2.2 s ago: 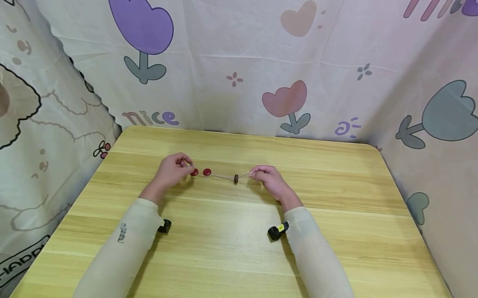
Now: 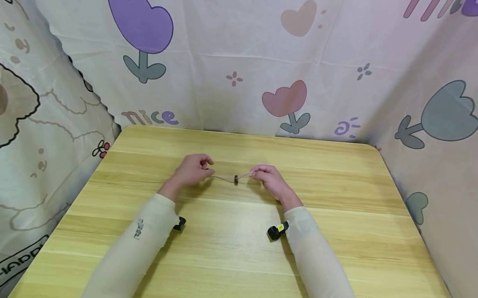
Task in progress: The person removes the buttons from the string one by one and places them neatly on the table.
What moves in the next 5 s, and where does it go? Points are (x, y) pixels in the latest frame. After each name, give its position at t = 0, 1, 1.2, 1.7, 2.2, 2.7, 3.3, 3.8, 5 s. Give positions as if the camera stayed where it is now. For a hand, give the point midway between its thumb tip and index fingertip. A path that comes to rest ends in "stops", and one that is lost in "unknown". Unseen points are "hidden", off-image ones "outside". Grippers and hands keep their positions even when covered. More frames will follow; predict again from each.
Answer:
dark maroon button: (235, 180) (233, 179) (231, 179) (229, 179) (224, 176) (220, 173) (214, 173) (204, 172) (198, 182)
gray-brown button: (238, 180) (235, 179) (233, 179) (231, 180) (231, 178) (229, 175) (229, 174) (231, 176) (248, 182)
thin pale string: (225, 179) (239, 176) (239, 176) (239, 176) (237, 176) (234, 174) (232, 174) (227, 175) (229, 181)
left hand: (207, 169) (225, 179) (223, 178) (225, 182) (221, 182) (216, 179) (208, 176) (199, 176) (192, 185)

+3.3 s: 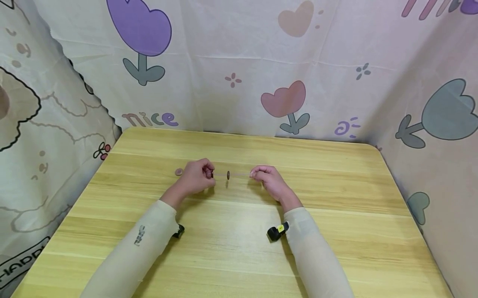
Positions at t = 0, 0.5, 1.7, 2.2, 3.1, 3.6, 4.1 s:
dark maroon button: (213, 174) (204, 173) (197, 183) (201, 185) (200, 185) (203, 184) hidden
gray-brown button: (228, 175) (230, 177) (247, 183) stops
left hand: (207, 177) (199, 177) (192, 186) (197, 189) (195, 188) (199, 185) (222, 181)

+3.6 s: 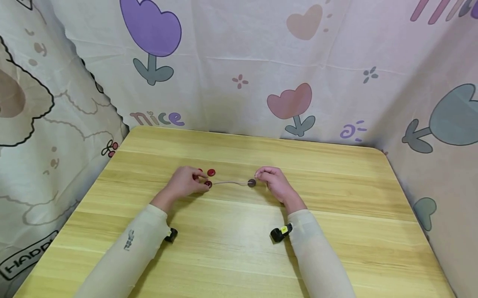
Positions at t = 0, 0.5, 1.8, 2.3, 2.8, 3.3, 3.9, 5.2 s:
gray-brown button: (252, 183) (252, 183) hidden (238, 177) (235, 176) (230, 174) (216, 172) (192, 173)
thin pale string: (232, 182) (238, 184) (248, 177) (246, 177) (245, 176) (242, 175) (236, 174) (227, 173)
left hand: (204, 185) (227, 181) unknown

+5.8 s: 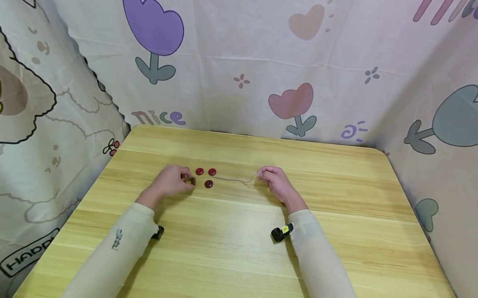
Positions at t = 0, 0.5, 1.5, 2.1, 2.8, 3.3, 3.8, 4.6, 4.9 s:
thin pale string: (236, 180) (236, 180) (237, 180) (251, 179) (254, 178) (255, 171) stops
left hand: (187, 186) (190, 186) (202, 172) (244, 178) (249, 179) (251, 173) (247, 166) stops

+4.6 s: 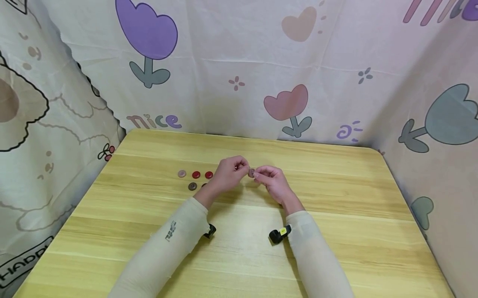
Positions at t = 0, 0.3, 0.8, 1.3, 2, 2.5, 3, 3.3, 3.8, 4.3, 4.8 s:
thin pale string: (249, 170) (250, 170) (249, 170) (248, 171) (248, 171) (250, 170) (249, 171) (249, 170) (250, 170) (247, 170) (243, 180)
left hand: (243, 168) (246, 171) (245, 171) (244, 170) (243, 170) (244, 169) (243, 169) (244, 169) (245, 169) (241, 169) (236, 175)

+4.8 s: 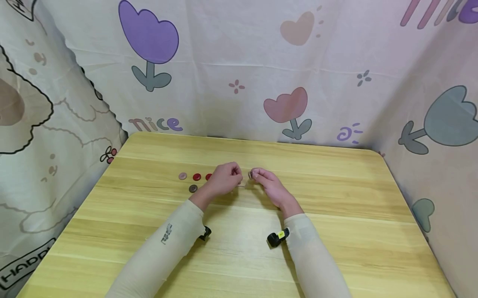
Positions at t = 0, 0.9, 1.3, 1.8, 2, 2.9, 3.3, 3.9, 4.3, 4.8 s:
dusty pink button: (250, 175) (251, 184) (251, 185) (241, 179) (239, 175) (234, 170) (236, 170) (236, 171) (233, 172) (223, 173)
thin pale string: (243, 182) (248, 188) (250, 183) (247, 176) (245, 173) (242, 171) (243, 170) (244, 171) (243, 172) (237, 172)
left hand: (236, 177) (242, 190) (243, 193) (234, 175) (230, 168) (225, 168) (225, 167) (232, 173) (230, 175) (218, 176)

